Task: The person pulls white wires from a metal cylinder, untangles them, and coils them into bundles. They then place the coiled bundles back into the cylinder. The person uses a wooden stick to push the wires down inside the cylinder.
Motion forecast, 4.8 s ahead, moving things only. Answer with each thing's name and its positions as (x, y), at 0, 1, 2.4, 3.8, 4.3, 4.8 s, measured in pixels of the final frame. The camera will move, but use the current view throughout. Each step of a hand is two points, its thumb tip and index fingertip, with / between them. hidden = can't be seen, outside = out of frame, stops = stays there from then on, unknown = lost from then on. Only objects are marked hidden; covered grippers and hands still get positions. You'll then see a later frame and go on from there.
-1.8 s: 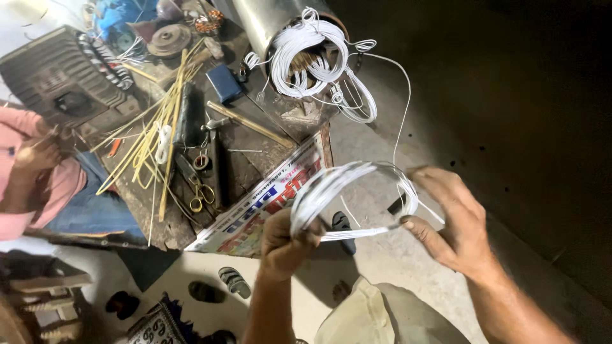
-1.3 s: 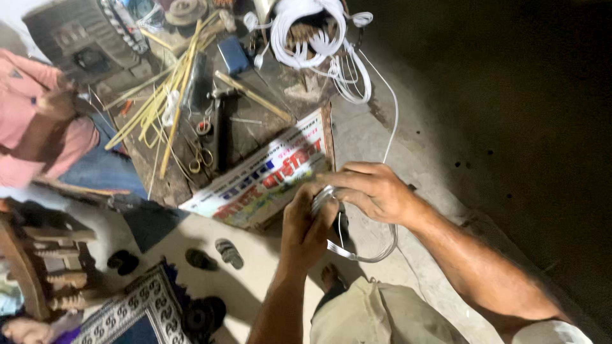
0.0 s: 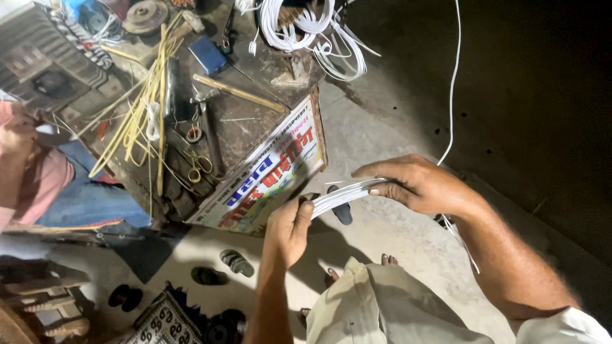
white wire coil: (346, 195) (355, 207) (356, 171) (333, 209) (343, 210) (348, 202)
left hand: (310, 203)/(312, 197) (306, 211)/(319, 215) (343, 202)/(335, 193) (341, 207)/(327, 166) (352, 189)/(359, 168) (346, 188)/(348, 170)
right hand: (375, 194)/(358, 176) (406, 202)/(406, 158) (472, 173)/(479, 148) (394, 235)/(379, 169) (401, 236)/(391, 161) (400, 206)/(411, 158)

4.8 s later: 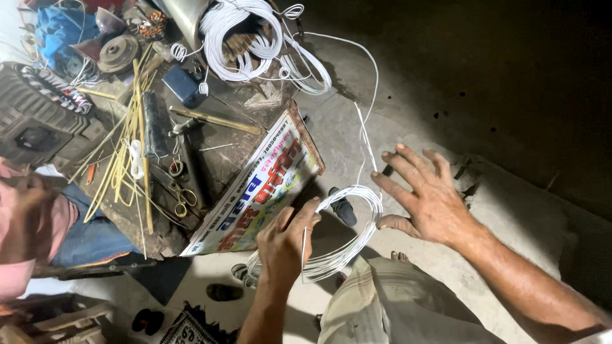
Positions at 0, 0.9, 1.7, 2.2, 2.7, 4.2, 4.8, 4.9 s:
white wire coil: (320, 234) (340, 238) (360, 226) (355, 226) (363, 216) (359, 228) (361, 231) (356, 213)
left hand: (317, 218)/(315, 201) (331, 227)/(328, 209) (347, 241)/(331, 213) (355, 228)/(356, 236) (335, 223)/(332, 195) (347, 224)/(341, 211) (245, 161)/(246, 146) (273, 198)/(279, 189)
right hand: (380, 227)/(383, 174) (370, 195)/(362, 183) (380, 186)/(382, 185) (371, 200)/(376, 192) (379, 174)/(383, 174) (363, 210)/(366, 203) (386, 184)/(389, 186) (414, 150)/(416, 160)

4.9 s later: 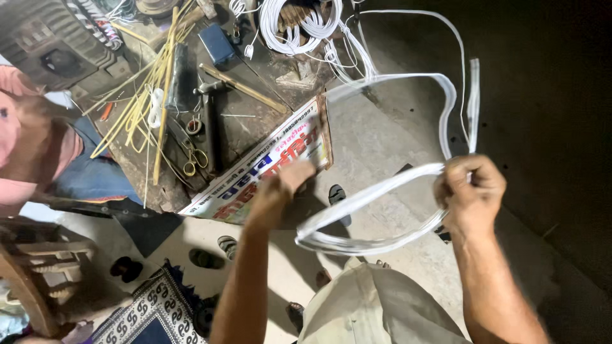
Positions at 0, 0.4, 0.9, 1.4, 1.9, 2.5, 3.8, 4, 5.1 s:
white wire coil: (375, 210) (361, 188) (304, 196) (283, 199) (280, 204) (238, 189) (268, 215) (267, 222) (322, 240)
left hand: (292, 176)/(299, 170) (272, 216)/(287, 212) (196, 228)/(219, 238) (175, 241)/(200, 244) (168, 242)/(194, 245) (135, 239)/(166, 245) (148, 247)/(175, 259) (152, 252)/(181, 263) (299, 220)/(321, 226)
right hand: (452, 164)/(451, 174) (461, 147)/(454, 157) (393, 172)/(386, 168) (374, 186)/(377, 174) (391, 203)/(394, 200) (439, 242)/(434, 240) (357, 139)/(356, 128) (375, 111)/(383, 106) (328, 211)/(321, 201)

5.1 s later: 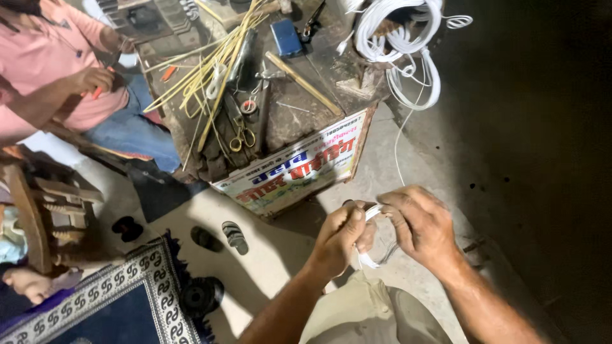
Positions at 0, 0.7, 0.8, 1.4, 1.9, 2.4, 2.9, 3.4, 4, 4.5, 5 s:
white wire coil: (375, 234) (342, 217) (336, 217) (344, 190) (359, 170) (324, 158) (319, 139) (291, 131) (287, 133) (309, 131) (323, 122)
short white tie wire: hidden hidden hidden hidden hidden hidden hidden (263, 109) (286, 112) (309, 102) (328, 108)
left hand: (358, 210)/(375, 221) (331, 207)/(337, 214) (326, 201)/(333, 213) (321, 171)/(328, 179) (247, 109)/(243, 105) (255, 97)/(250, 99) (246, 89)/(245, 90) (262, 103)/(266, 99) (287, 113)/(289, 112) (305, 97)/(309, 99) (325, 100)/(328, 98)
right hand: (386, 208)/(385, 197) (349, 208)/(344, 195) (343, 205)/(338, 190) (364, 177)/(358, 166) (380, 156)/(380, 146) (347, 145)/(351, 139) (341, 124)/(343, 119) (308, 121)/(305, 111) (305, 125)/(303, 115) (325, 123)/(326, 116) (323, 131)/(332, 115)

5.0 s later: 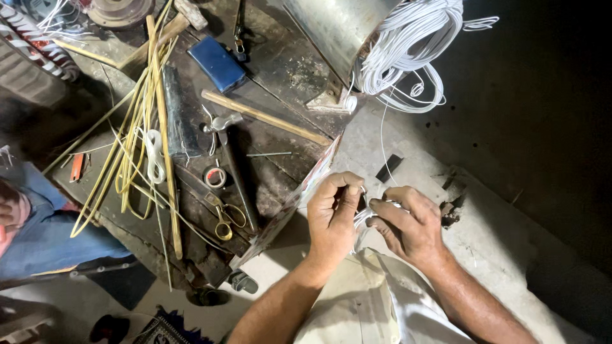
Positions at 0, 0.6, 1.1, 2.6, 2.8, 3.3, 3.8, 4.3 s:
white wire coil: (368, 218) (385, 209) (380, 221) (376, 221) (373, 220) (388, 217) (370, 238) (323, 232)
short white tie wire: (363, 194) (385, 201) (386, 209) hidden hidden hidden hidden hidden
left hand: (356, 186)/(360, 183) (394, 228)/(401, 224) (390, 227)/(381, 227) (372, 214)/(374, 223) (370, 217)/(374, 226) (380, 252)/(380, 208) (395, 283)/(393, 204) (320, 242)/(275, 174)
right hand: (366, 222)/(375, 203) (392, 202)/(391, 194) (393, 212)/(392, 202) (384, 213)/(383, 207) (377, 213)/(375, 204) (408, 180)/(403, 166) (384, 203)/(378, 190) (387, 252)/(364, 201)

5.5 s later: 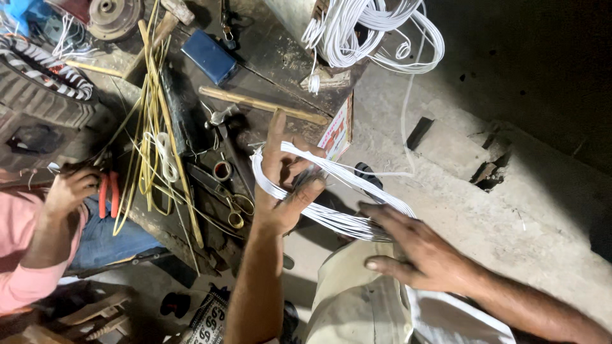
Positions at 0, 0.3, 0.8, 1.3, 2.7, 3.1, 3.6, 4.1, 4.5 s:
white wire coil: (330, 194) (333, 193) (332, 195) (328, 206) (354, 211) (363, 177) (379, 167) (398, 142) (402, 151)
left hand: (323, 185)/(279, 118) (327, 163)/(286, 111) (300, 194)/(282, 131) (316, 205)/(304, 151) (269, 186)/(308, 193) (320, 166)/(348, 152) (340, 158)/(364, 163) (392, 155)/(405, 145) (384, 147)/(390, 137)
right hand: (367, 265)/(364, 207) (346, 260)/(343, 220) (357, 240)/(353, 218) (346, 188)/(342, 176) (393, 203)/(389, 191) (404, 189)/(397, 182) (415, 179)/(408, 171) (418, 220)/(446, 142) (445, 223)/(458, 151)

